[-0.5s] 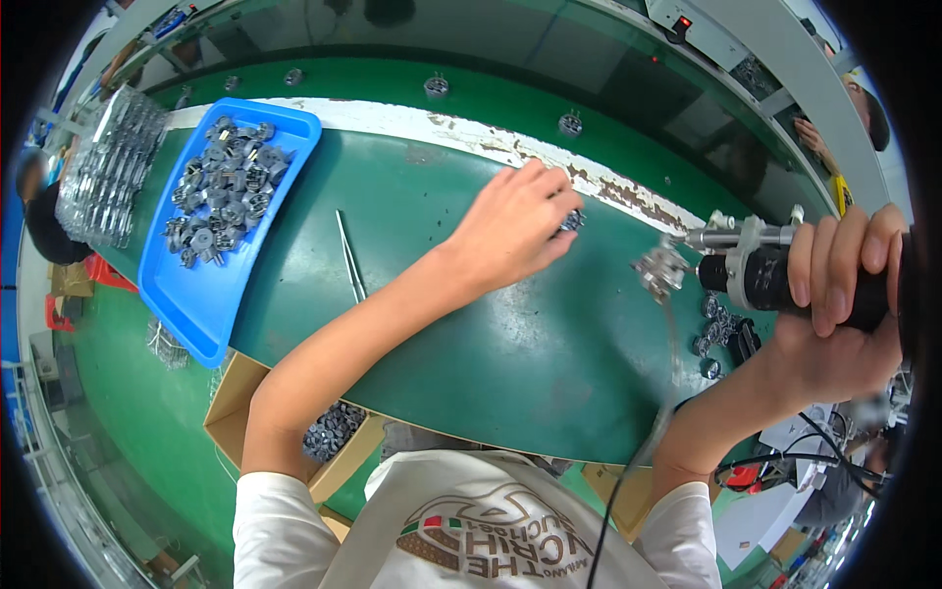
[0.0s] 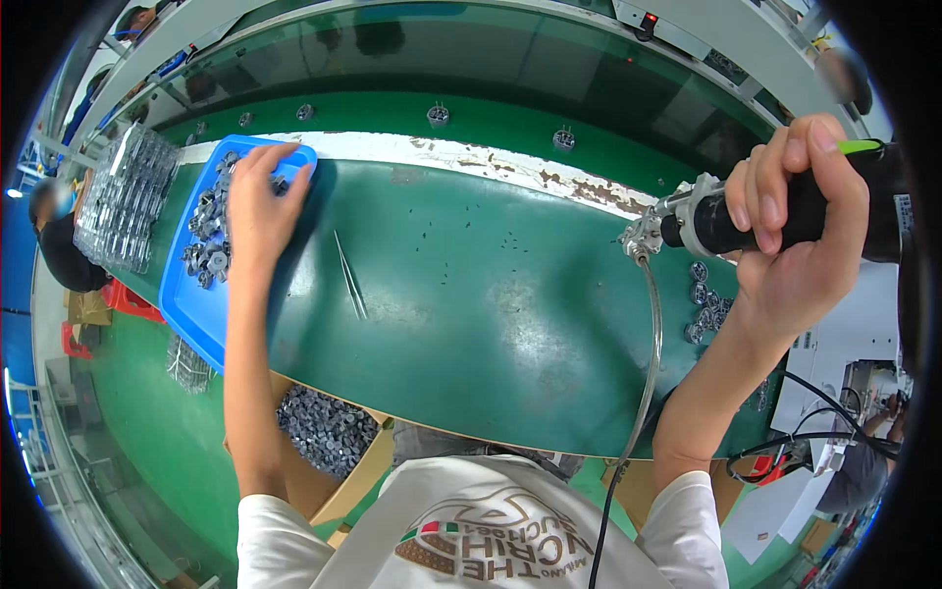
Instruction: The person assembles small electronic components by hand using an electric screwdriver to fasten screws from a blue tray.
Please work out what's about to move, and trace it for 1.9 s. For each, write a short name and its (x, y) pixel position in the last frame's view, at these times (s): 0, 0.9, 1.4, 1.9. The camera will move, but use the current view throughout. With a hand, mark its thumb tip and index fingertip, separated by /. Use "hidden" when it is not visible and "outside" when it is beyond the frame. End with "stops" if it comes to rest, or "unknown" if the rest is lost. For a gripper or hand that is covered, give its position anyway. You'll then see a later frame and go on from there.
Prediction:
black electric screwdriver: (743, 221) (668, 200) (635, 192) (623, 189)
small round grey component: (437, 113) (566, 253) stops
left hand: (308, 168)/(298, 145) (559, 272)/(564, 245) (556, 269)/(562, 243) (564, 269)/(563, 242)
right hand: (827, 123)/(794, 141) (775, 119)/(734, 139) (721, 101)/(678, 129) (690, 91)/(662, 131)

